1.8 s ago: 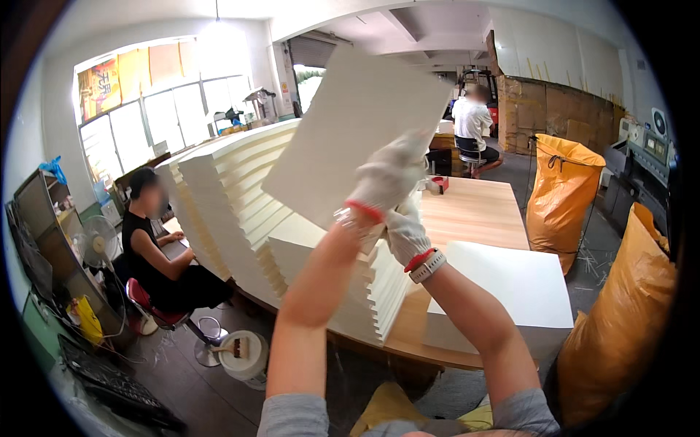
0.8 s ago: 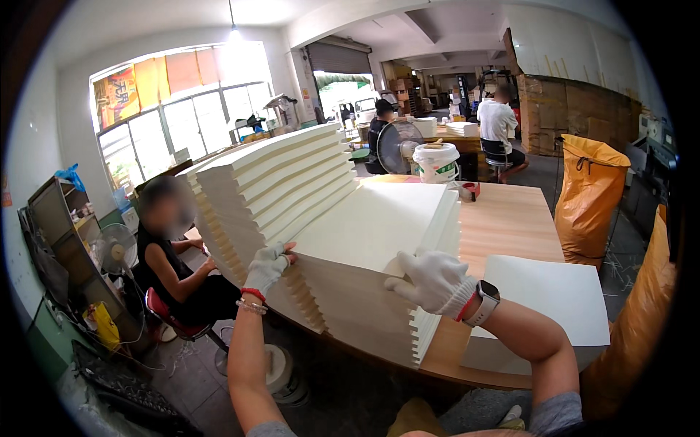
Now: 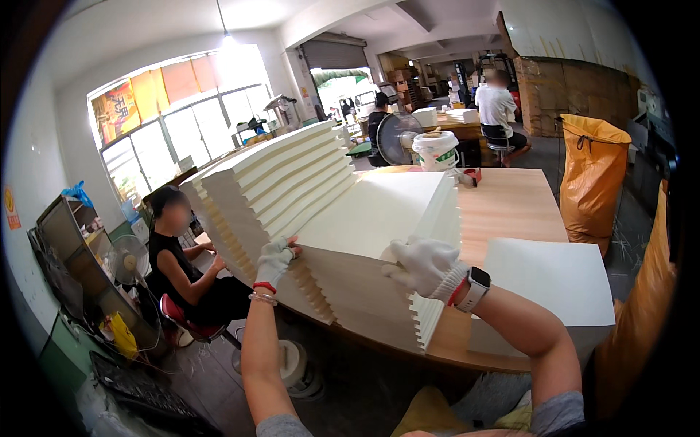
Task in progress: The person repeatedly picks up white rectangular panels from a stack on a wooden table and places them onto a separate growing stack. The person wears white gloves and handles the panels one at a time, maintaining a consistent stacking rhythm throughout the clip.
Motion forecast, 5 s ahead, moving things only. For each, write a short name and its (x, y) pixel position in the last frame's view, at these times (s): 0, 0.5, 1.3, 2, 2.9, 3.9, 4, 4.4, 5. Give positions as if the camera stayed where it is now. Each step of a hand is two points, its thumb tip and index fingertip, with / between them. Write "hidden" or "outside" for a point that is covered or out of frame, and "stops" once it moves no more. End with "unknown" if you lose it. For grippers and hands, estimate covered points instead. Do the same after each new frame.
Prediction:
left hand: (295, 249)/(293, 237) (365, 270)/(362, 249) (564, 315)/(564, 313) (561, 323)/(577, 304) (564, 315)/(577, 305) (566, 314)/(587, 297) (564, 314)/(584, 300) (566, 320)/(585, 298) (564, 320)/(587, 301)
right hand: (385, 269)/(404, 256) (573, 312)/(575, 313) (607, 279)/(608, 288) (612, 287)/(614, 279) (614, 278)/(613, 295) stops

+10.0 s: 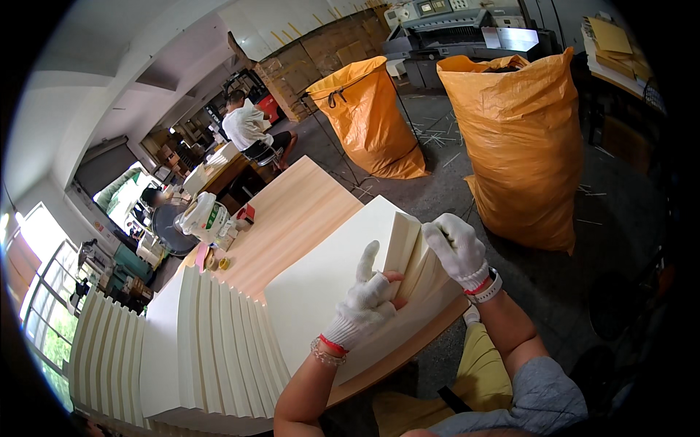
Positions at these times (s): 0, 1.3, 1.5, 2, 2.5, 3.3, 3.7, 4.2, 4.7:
batch of white paper sheets: (339, 279) (340, 277) (339, 277) (340, 277) (340, 276) (202, 278) (197, 282) (116, 211) (139, 313)
left hand: (394, 304)/(401, 279) (397, 303)/(400, 284) (393, 304)/(401, 280) (395, 302)/(401, 281) (394, 300)/(397, 274) (200, 314)/(171, 304) (161, 271)/(147, 268) (124, 276)/(60, 273) (130, 319)/(114, 297)
right hand: (426, 228)/(436, 239) (426, 230)/(432, 238) (425, 228)/(431, 236) (427, 228)/(432, 236) (429, 258)/(425, 246) (317, 379)/(308, 371) (321, 388)/(306, 371) (238, 356)/(224, 302) (163, 342)/(169, 333)

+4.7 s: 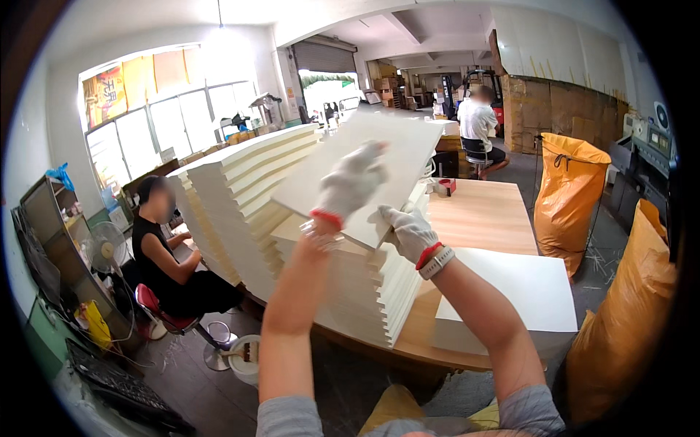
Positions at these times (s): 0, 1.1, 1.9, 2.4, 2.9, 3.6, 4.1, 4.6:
batch of white paper sheets: (361, 175) (351, 211) stops
left hand: (382, 172)/(380, 149) (274, 240)/(283, 230) (271, 245)/(257, 223) (473, 340)/(471, 332) (505, 309)/(520, 290) (374, 257)/(373, 239) (487, 329)/(498, 314) (527, 324)/(530, 320)
right hand: (385, 208)/(385, 208) (366, 261)/(381, 240) (455, 301)/(461, 284) (569, 331)/(569, 325) (572, 328)/(573, 322) (570, 331)/(573, 324) (568, 329)/(571, 337) (564, 291)/(570, 303)

